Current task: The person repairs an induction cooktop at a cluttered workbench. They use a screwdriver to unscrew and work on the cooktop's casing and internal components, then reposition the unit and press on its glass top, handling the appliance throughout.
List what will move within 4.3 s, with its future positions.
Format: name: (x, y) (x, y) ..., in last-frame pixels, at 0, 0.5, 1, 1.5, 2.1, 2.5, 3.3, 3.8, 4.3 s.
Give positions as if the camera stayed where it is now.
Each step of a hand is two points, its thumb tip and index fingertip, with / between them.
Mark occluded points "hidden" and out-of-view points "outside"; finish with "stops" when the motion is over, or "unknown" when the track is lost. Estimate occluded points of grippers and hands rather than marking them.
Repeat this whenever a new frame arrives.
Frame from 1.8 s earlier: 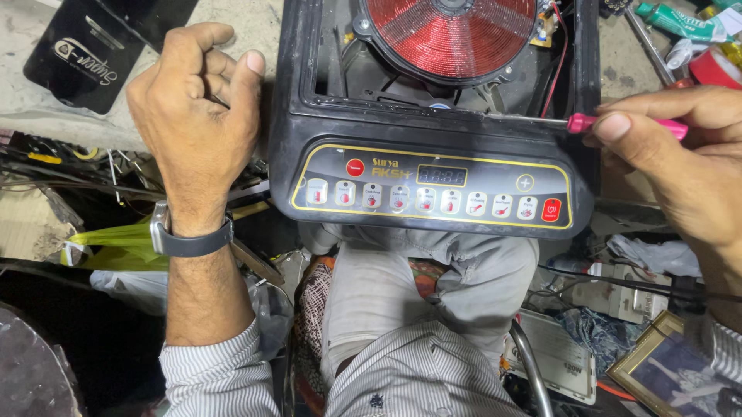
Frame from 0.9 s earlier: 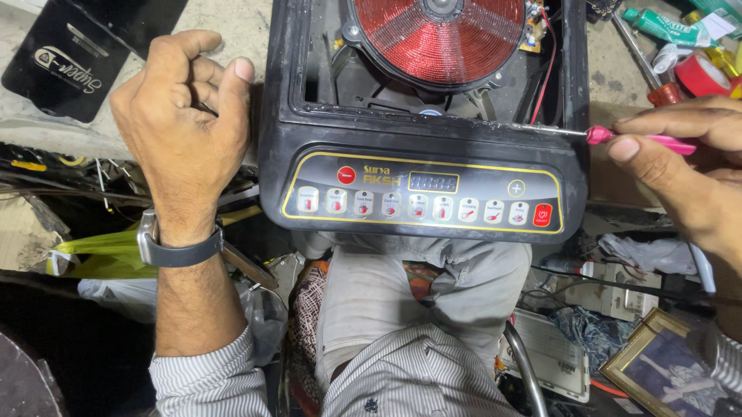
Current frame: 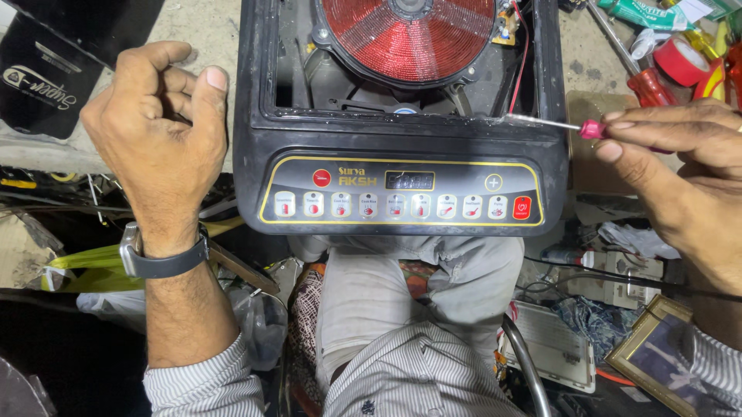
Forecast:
black induction cooktop with exposed coil: (401, 90) (401, 90) (401, 90) (401, 90) (401, 90) (401, 90) (401, 90) (401, 90) (406, 61)
small pink-handled screwdriver: (592, 130) (579, 134) (552, 134) (560, 113) (498, 116) (483, 120) (457, 137) (521, 195) (563, 235)
left hand: (213, 73)/(189, 63) (210, 75)/(188, 64) (211, 77)/(191, 64) (214, 75)/(186, 62) (214, 74)/(182, 56) (217, 76)/(183, 57) (217, 74)/(181, 50) (207, 62)/(185, 40) outside
right hand: (602, 148)/(616, 139) (593, 155)/(606, 144) (573, 162)/(590, 147) (578, 114)/(586, 109) (521, 113)/(522, 102) (499, 143)/(511, 119) (483, 158)/(475, 135) (666, 140)/(660, 137) (560, 244)/(529, 252)

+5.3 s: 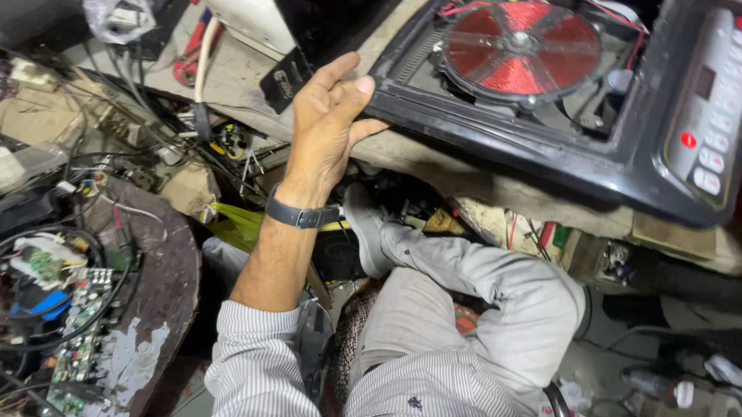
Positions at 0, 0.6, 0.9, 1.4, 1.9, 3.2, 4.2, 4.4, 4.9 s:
black induction cooktop with exposed coil: (562, 75) (534, 58) (532, 48) (506, 66) (507, 80) stops
small pink-handled screwdriver: hidden outside (725, 46) outside (707, 266) hidden (532, 158) (535, 160) (552, 159)
left hand: (365, 81)/(357, 56) (442, 178)/(393, 137) (443, 189)/(397, 137) (413, 192)/(387, 160) (413, 196)/(403, 170) (397, 107)/(389, 109) (401, 106)/(390, 103) stops
right hand: outside/(723, 98) outside unknown

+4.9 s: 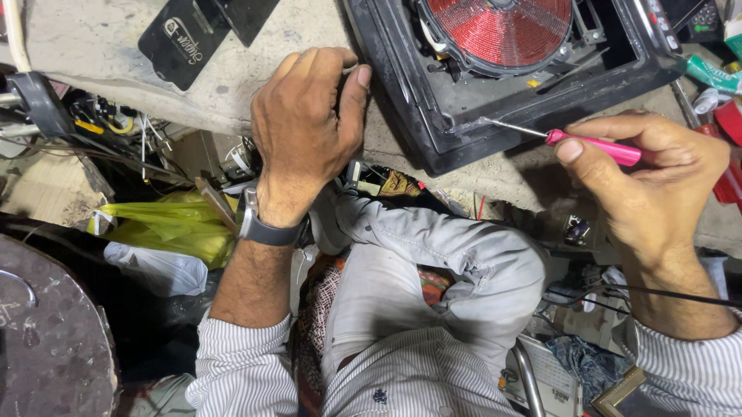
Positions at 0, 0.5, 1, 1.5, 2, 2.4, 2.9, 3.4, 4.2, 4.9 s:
small pink-handled screwdriver: (556, 137) (565, 137) (568, 136) (595, 134) (481, 188) (491, 186) (511, 180) (539, 169) (568, 162) (566, 156)
right hand: (569, 141)/(583, 127) (577, 144)/(590, 129) (571, 150)/(588, 141) (589, 151)/(595, 144) (479, 200)/(493, 190) (484, 197)/(497, 189) (503, 194)/(518, 182) (531, 176)/(548, 173) (560, 170)/(580, 170) (561, 162)/(582, 166)

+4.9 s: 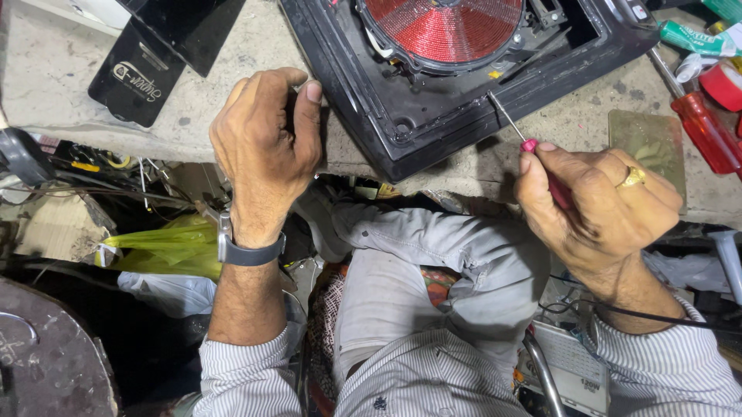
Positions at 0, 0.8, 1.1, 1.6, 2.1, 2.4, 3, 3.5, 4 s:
small pink-handled screwdriver: (530, 146) (696, 213) (687, 197) (706, 194) outside (613, 116) (563, 123) (583, 112) (602, 103)
left hand: (315, 83)/(301, 81) (280, 114)/(273, 112) (276, 118)/(267, 113) (286, 108)/(278, 107) (306, 93)/(296, 88) (304, 91)/(298, 87) (311, 92)/(300, 88) (308, 95)/(299, 90) (304, 96)/(297, 90)
right hand: (527, 153)/(545, 155) (696, 222)/(716, 215) (685, 202)/(703, 198) (717, 198)/(718, 192) outside (629, 145)/(646, 129) (570, 132)/(587, 124) (584, 120)/(600, 111) (602, 115)/(613, 108)

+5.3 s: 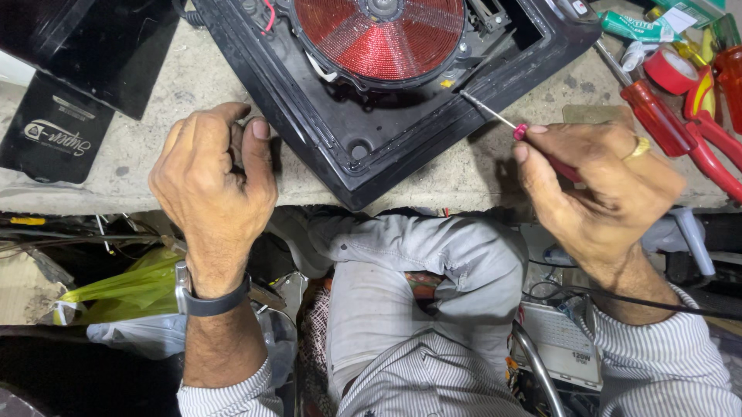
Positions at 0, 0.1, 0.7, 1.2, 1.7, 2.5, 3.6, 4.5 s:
small pink-handled screwdriver: (522, 132) (510, 136) (529, 127) (510, 136) (540, 118) (536, 118) (695, 151) (629, 198)
left hand: (253, 127)/(244, 122) (253, 126)/(243, 123) (253, 126)/(244, 124) (251, 125)/(243, 122) (250, 125)/(241, 120) (254, 122)/(242, 122) (235, 145)/(224, 138) (229, 147)/(219, 139)
right hand: (527, 148)/(541, 138) (514, 150)/(529, 141) (530, 138)/(543, 133) (509, 142)/(524, 141) (540, 126)/(554, 128) (539, 128)/(556, 120) (686, 172)/(710, 155) (636, 206)/(644, 193)

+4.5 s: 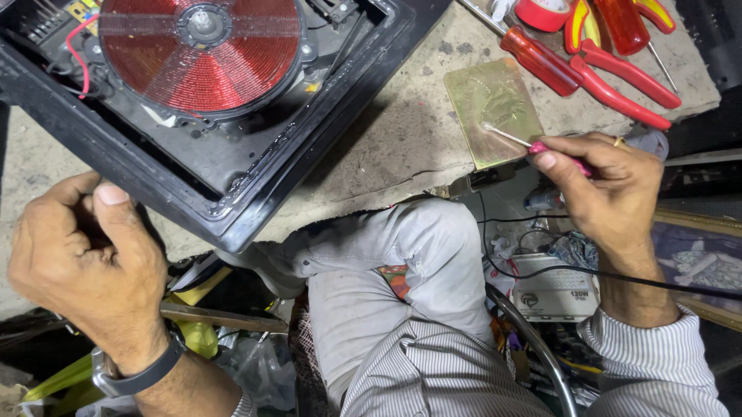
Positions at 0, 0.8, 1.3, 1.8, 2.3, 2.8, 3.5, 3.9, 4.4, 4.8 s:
small pink-handled screwdriver: (538, 148) (448, 65) (425, 71) (439, 50) (456, 38) (453, 34) (444, 53) (448, 44) (449, 45) (436, 64)
left hand: (113, 215)/(104, 209) (118, 188)/(108, 188) stops
right hand: (545, 155)/(552, 139) (456, 73)/(464, 57) (429, 75)/(436, 59) (445, 58)/(452, 43) (463, 46)/(469, 27) (464, 47)/(468, 32) (453, 62)/(458, 49) (459, 58)/(463, 40) (455, 63)/(462, 48) (448, 77)/(453, 59)

